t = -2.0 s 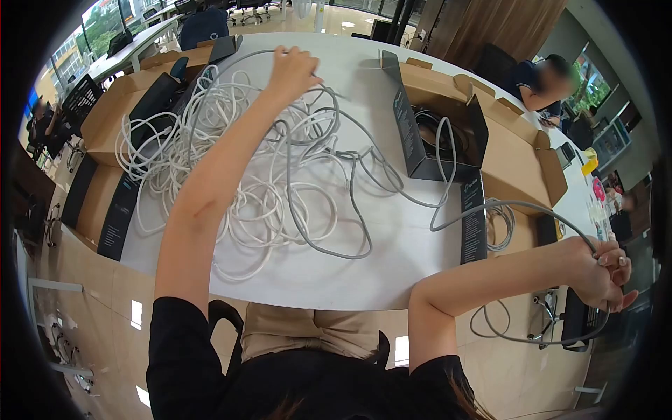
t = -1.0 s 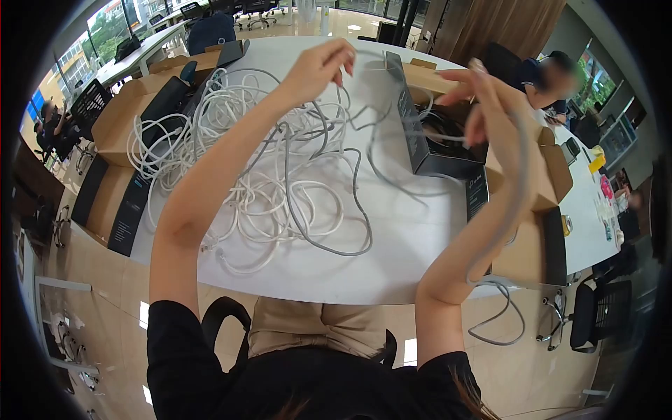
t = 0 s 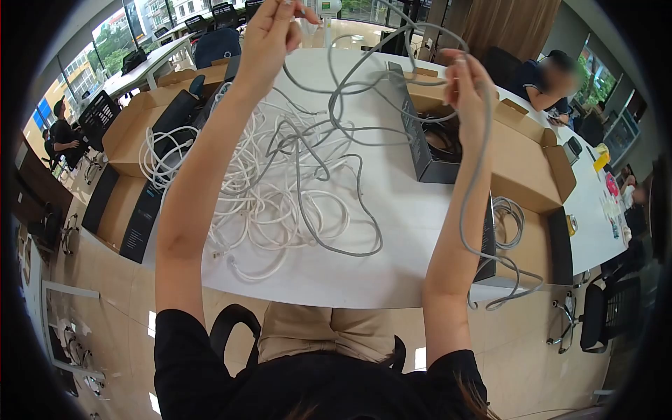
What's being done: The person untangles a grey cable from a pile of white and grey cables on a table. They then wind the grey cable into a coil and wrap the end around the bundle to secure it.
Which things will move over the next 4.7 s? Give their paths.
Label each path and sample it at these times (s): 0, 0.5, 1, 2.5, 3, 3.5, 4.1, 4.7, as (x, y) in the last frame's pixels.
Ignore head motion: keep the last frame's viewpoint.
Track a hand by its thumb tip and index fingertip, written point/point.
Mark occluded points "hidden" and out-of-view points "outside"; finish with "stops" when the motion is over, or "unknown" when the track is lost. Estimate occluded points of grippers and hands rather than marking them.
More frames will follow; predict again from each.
grey network cable: (362, 100) (366, 95) (395, 132) (406, 99) (379, 127) (402, 146) (356, 127) (361, 160)
left hand: (288, 4)/(303, 9) (244, 36)/(256, 39) (356, 147)/(357, 130) (272, 3)/(280, 3) (358, 149)/(376, 121) (355, 179)/(376, 174) (277, 79)/(284, 73) (294, 100)/(300, 98)
right hand: (460, 58)/(444, 54) (517, 74)/(505, 68) (569, 106)/(562, 95) (610, 156)/(577, 119) (396, 65)/(395, 58) (333, 126)/(318, 97) (323, 178)/(328, 150) (412, 205)/(409, 205)

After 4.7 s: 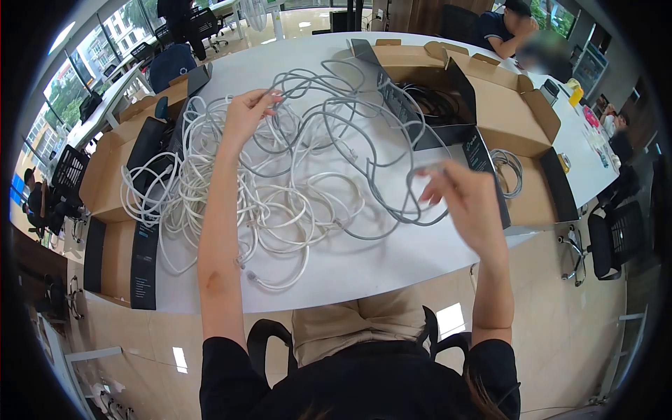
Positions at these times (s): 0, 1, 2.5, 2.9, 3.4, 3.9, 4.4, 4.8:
grey network cable: (362, 142) (325, 115) (302, 101) (321, 83) (248, 73) (239, 83) (246, 86) (248, 98)
left hand: (272, 96)/(277, 93) (263, 73)/(272, 72) (189, 63)/(186, 46) (359, 133)/(362, 157) (165, 62)/(190, 64) (159, 67)/(179, 72) (162, 65)/(188, 66) (173, 63)/(173, 35)
right hand: (431, 177)/(427, 178) (378, 36)/(374, 40) (443, 28)/(430, 34) (428, 22)/(396, 26) (286, 129)/(282, 113) (370, 105)/(366, 103) (326, 79)/(316, 68) (318, 94)/(315, 88)

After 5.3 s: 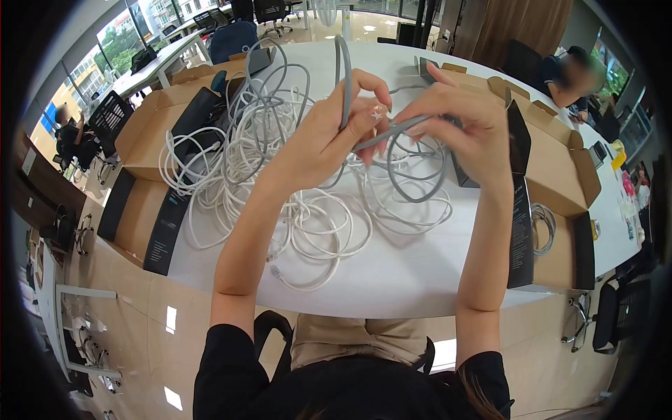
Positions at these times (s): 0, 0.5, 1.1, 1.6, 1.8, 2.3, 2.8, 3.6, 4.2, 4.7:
grey network cable: (383, 131) (399, 139) (375, 106) (367, 131) (348, 129) (376, 104) (386, 124) (369, 114) (310, 78) (396, 96)
left hand: (379, 106)/(383, 101) (369, 172)/(405, 208) (315, 94)/(363, 116) (337, 172)/(337, 195) (303, 171)/(315, 172) (318, 64)/(366, 95) (322, 72)/(342, 110) (315, 64)/(342, 109) (226, 64)/(252, 85) (328, 109)/(362, 128)
right hand: (416, 125)/(409, 117) (419, 95)/(409, 86) (430, 82)/(418, 92) (406, 83)/(360, 79) (401, 88)/(368, 80) (436, 73)/(405, 92) (448, 67)/(417, 87) (404, 86)/(390, 103) (345, 129)/(337, 102) (457, 90)/(417, 103)

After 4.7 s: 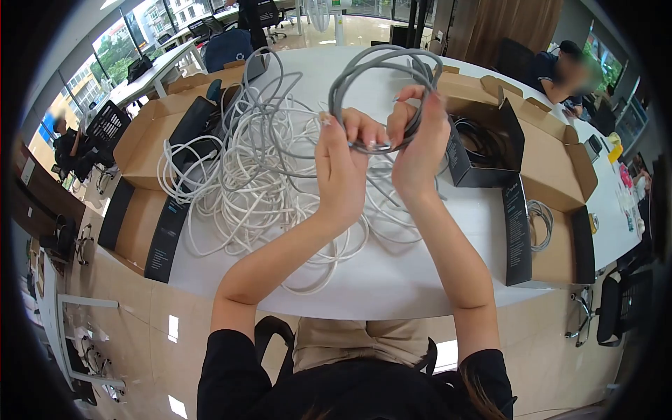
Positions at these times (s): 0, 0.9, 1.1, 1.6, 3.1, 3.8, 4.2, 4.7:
grey network cable: (383, 100) (373, 131) (375, 131) (376, 171) (317, 65) (362, 77) (356, 107) (401, 100)
left hand: (318, 115)/(352, 133) (327, 83)/(344, 123) (343, 94)/(339, 135) (383, 146)/(392, 156) (250, 65)/(276, 64) (323, 93)/(342, 85) (308, 85)/(337, 62) (333, 131)/(349, 85)
right hand: (443, 91)/(405, 105) (401, 87)/(392, 110) (403, 85)/(396, 100) (371, 153)/(381, 119) (414, 80)/(393, 94) (407, 88)/(379, 93) (410, 78)/(385, 97) (478, 81)/(446, 94)

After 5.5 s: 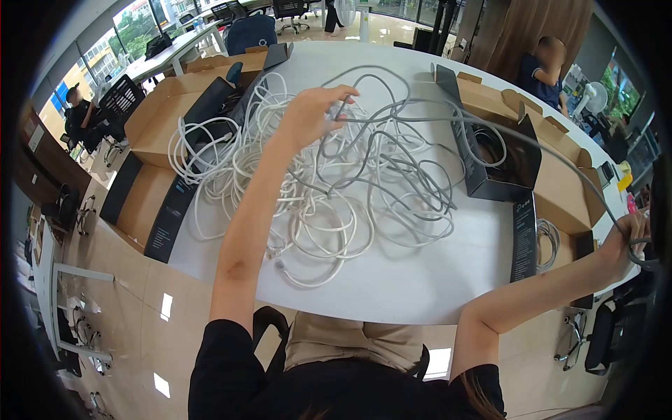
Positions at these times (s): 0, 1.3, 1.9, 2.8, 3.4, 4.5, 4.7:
grey network cable: (504, 147) (539, 96) (430, 100) (423, 120) (422, 197) (301, 90) (283, 88)
left hand: (339, 123)/(353, 91) (385, 124)/(404, 103) (357, 72)/(380, 67) (384, 89)/(417, 97) (418, 168)/(428, 191) (257, 41)/(273, 47) (218, 41)/(244, 41)
right hand: (649, 227)/(647, 233) (585, 116)/(560, 105) (492, 80)/(471, 79) (458, 84)/(451, 84) (392, 121)/(385, 115) (414, 147)/(391, 113) (415, 122)/(404, 108)

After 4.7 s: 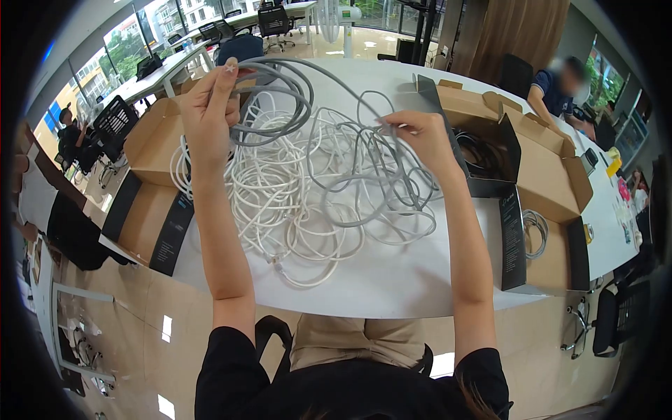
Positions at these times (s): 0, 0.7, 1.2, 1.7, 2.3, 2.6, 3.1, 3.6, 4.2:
grey network cable: (278, 107) (198, 241) (219, 219) (330, 107) (316, 103) (347, 121) (361, 142) (339, 130) (372, 126)
left hand: (224, 67)/(245, 67) (108, 256)/(127, 246) (93, 220)/(116, 211) (246, 71)/(267, 73) (266, 56)/(288, 67) (330, 81)/(335, 85) (375, 113)/(372, 114) (338, 96)/(340, 96) (328, 76)/(359, 86)
right hand: (396, 130)/(385, 119) (441, 97)/(436, 88) (442, 118)/(437, 109) (455, 117)/(451, 108) (451, 107)/(447, 91) (427, 119)/(425, 79) (405, 124)/(394, 90) (427, 121)/(413, 106) (395, 114)/(386, 125)

